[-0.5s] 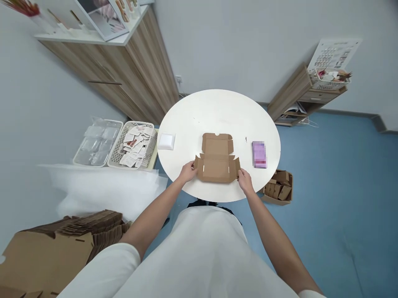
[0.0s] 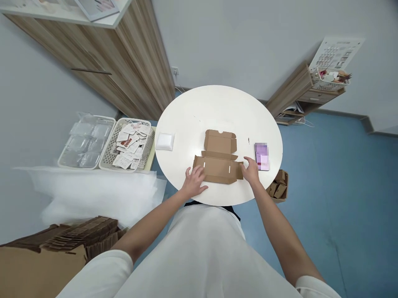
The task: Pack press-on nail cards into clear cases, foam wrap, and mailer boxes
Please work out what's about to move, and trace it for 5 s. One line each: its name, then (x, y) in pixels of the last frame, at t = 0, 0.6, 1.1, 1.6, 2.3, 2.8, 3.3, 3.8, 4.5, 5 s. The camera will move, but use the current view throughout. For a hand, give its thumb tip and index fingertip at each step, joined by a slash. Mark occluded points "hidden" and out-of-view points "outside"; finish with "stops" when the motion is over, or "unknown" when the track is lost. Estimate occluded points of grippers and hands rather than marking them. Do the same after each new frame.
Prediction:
brown cardboard mailer box: (220, 160) (219, 158) (217, 161) (215, 163) (213, 164) (211, 165) (210, 166) stops
left hand: (206, 185)/(206, 174) (205, 176)/(210, 165) (207, 178)/(212, 155) (207, 183)/(211, 161) (192, 174)/(193, 169) (198, 172)/(198, 171) (196, 174)/(196, 175) (199, 178)/(195, 167) (202, 191)/(199, 164) (202, 192)/(199, 164)
right hand: (242, 165)/(245, 158) (233, 155)/(229, 149) (232, 163)/(227, 158) (221, 185)/(220, 163) (219, 184)/(219, 163) (217, 187)/(216, 164) (214, 191)/(215, 165) (214, 191)/(215, 166) (233, 179)/(238, 171) (221, 177)/(222, 174)

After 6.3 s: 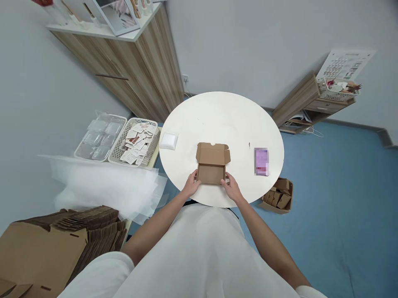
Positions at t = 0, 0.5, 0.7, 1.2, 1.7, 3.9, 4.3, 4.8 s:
brown cardboard mailer box: (212, 164) (221, 160) (221, 159) (221, 159) (221, 159) (221, 159) (222, 156) (221, 163)
white foam-wrapped case: (169, 141) (169, 141) (169, 141) (169, 141) (170, 140) (222, 168) stops
left hand: (200, 181)/(200, 169) (209, 180)/(206, 167) (206, 180)/(202, 168) (165, 150)/(159, 147) (164, 143)/(164, 139) (204, 150)/(203, 152) (204, 146)/(210, 150) (202, 155)/(210, 157)
right hand: (223, 180)/(226, 172) (232, 178)/(236, 170) (232, 179)/(238, 170) (183, 156)/(186, 152) (174, 143)/(177, 140) (243, 157)/(239, 157) (243, 149)/(234, 149) (238, 169)/(233, 158)

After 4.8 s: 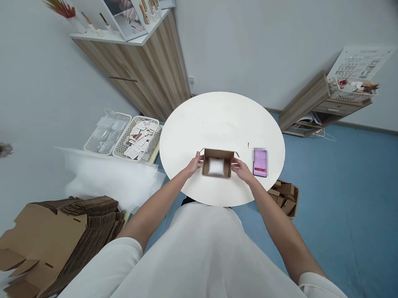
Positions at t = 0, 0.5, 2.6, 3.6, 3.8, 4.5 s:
brown cardboard mailer box: (217, 162) (215, 171) (217, 157) (217, 159) (217, 161) (212, 175)
left hand: (197, 153)/(207, 156) (205, 165)/(204, 167) (203, 155)/(206, 157) (203, 156)/(205, 153) (204, 162)/(204, 156) (202, 181)/(197, 169)
right hand: (233, 169)/(230, 158) (237, 172)/(232, 169) (233, 150)/(233, 160) (231, 159)/(230, 154) (231, 163)/(230, 157) (224, 185)/(228, 179)

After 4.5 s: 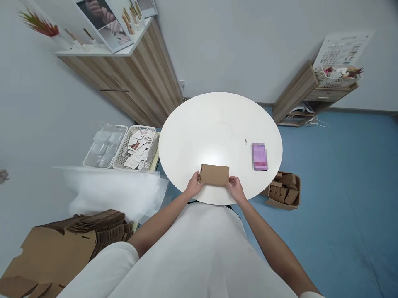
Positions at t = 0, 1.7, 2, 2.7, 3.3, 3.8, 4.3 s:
brown cardboard mailer box: (215, 175) (307, 203) (341, 204) hidden hidden hidden hidden
left hand: (205, 181)/(199, 171) (299, 203)/(299, 190) (320, 205)/(323, 194) (249, 185)/(246, 181) (196, 190)/(196, 185) (183, 192)/(183, 185) (136, 169)/(136, 167)
right hand: (227, 182)/(231, 176) (319, 211)/(316, 207) (347, 221)/(348, 221) unknown

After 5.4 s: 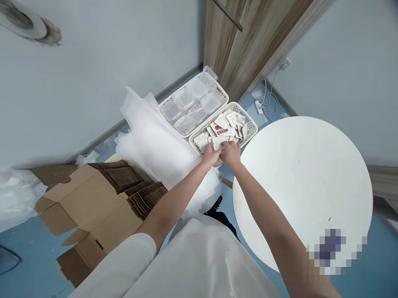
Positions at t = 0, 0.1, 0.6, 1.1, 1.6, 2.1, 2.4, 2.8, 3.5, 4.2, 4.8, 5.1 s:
press-on nail card: (219, 143) (219, 143) (243, 176) (299, 246) (307, 263) (294, 254) (286, 243) (268, 215) (243, 182) (248, 176) (249, 172) (248, 171)
left hand: (221, 152)/(221, 143) (221, 153)/(221, 144) (240, 186)/(237, 177) (299, 247)/(291, 238) (312, 265)/(303, 253) (293, 253)/(287, 241) (286, 245)/(282, 225) (261, 225)/(267, 202) (237, 187)/(242, 176) (241, 182)/(243, 169) (243, 177)/(244, 165) (242, 177)/(244, 164)
right hand: (220, 152)/(222, 145) (220, 153)/(222, 147) (238, 182)/(242, 176) (318, 262)/(292, 240) (333, 277)/(316, 260) (310, 265)/(301, 259) (304, 247)/(295, 238) (280, 220)/(276, 209) (243, 189)/(251, 178) (245, 190)/(253, 179) (244, 186)/(253, 175) (245, 187)/(254, 176)

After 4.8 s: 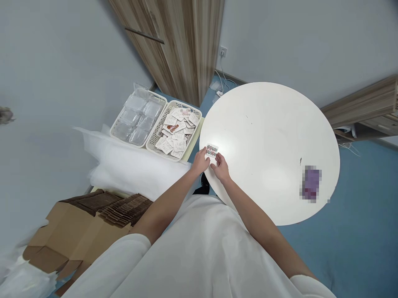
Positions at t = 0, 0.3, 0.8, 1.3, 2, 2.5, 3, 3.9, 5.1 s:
clear plastic case: hidden hidden hidden hidden hidden hidden (128, 119) (137, 152) (230, 205)
left hand: (208, 158)/(206, 147) (207, 158)/(205, 147) (208, 166)/(204, 154) (211, 192)/(208, 183) (177, 206)/(172, 189) (144, 173)/(142, 162) (130, 128)/(120, 117) (127, 157)/(124, 151) (225, 206)/(225, 195)
right hand: (211, 165)/(218, 153) (212, 166)/(218, 153) (216, 175)/(219, 162) (223, 193)/(221, 187) (177, 200)/(176, 192) (150, 157)/(151, 151) (134, 125)/(136, 113) unknown

